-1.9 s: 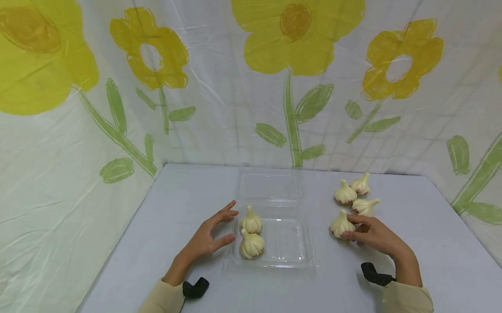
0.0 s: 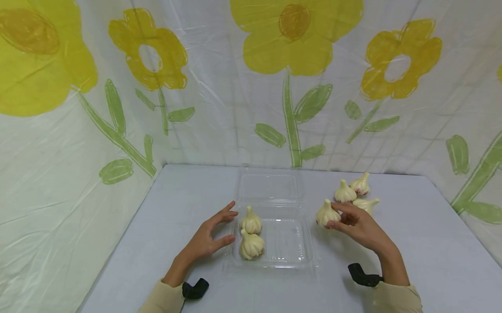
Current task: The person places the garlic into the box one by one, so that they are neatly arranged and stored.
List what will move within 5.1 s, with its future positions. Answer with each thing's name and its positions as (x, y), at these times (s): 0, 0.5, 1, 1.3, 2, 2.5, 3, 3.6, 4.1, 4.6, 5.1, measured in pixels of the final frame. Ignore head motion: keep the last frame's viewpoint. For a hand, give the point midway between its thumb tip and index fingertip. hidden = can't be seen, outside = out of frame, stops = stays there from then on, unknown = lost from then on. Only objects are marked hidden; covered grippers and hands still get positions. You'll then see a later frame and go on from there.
white garlic bulb: (327, 216) (323, 213) (318, 212) (309, 214) (293, 219) (286, 223) (280, 227) (278, 229) (276, 226) stops
right hand: (325, 215) (323, 214) (316, 213) (309, 214) (292, 219) (284, 224) (279, 226) stops

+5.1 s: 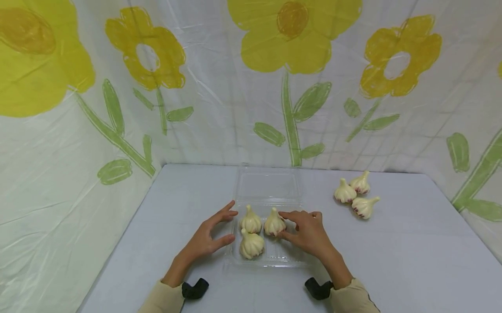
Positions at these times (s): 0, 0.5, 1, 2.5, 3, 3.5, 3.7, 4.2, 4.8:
right hand: (275, 225) (278, 222) (283, 219) (303, 207) (314, 203) (324, 199) (330, 197) (344, 194) (362, 194)

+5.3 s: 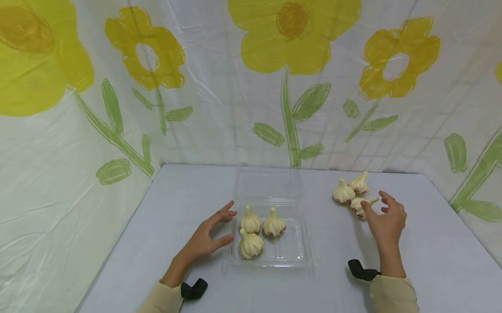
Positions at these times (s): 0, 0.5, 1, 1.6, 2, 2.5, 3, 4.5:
white garlic bulb: (361, 207) (361, 206) (360, 205) (360, 206) (359, 204) (359, 202) (357, 198) (338, 196)
right hand: (370, 198) (368, 203) (361, 207) (358, 208) (359, 206) (360, 205) (359, 200) (340, 199)

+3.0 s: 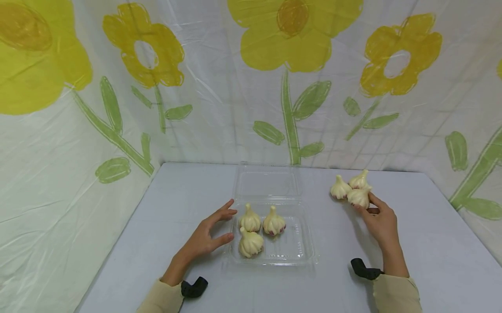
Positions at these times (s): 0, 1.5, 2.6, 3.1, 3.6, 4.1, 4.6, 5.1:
white garlic bulb: (358, 197) (339, 195) (318, 198) (309, 202) (301, 207) (291, 215) (282, 233) (277, 244)
right hand: (359, 199) (341, 198) (320, 201) (311, 205) (303, 211) (295, 218) (285, 234) (280, 244)

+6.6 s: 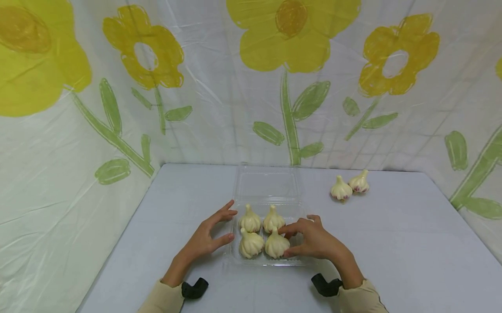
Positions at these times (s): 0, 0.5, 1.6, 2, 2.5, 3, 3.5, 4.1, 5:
right hand: (278, 246) (278, 245) (288, 228) (299, 213) (313, 203) (321, 199) (330, 197) (344, 194) (339, 190)

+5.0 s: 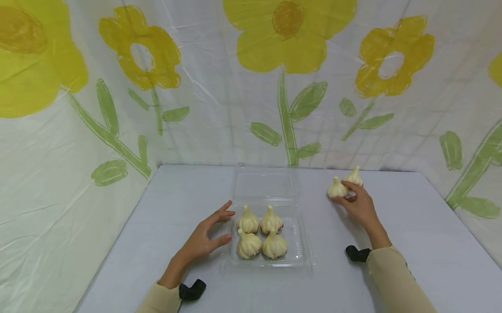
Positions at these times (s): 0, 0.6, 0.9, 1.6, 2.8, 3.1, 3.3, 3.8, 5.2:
white garlic bulb: (337, 190) (336, 191) (336, 191) (332, 192) (317, 198) (313, 198) (309, 200) (301, 204) (290, 218)
right hand: (336, 190) (336, 190) (336, 191) (333, 191) (318, 198) (314, 199) (311, 201) (302, 205) (289, 220)

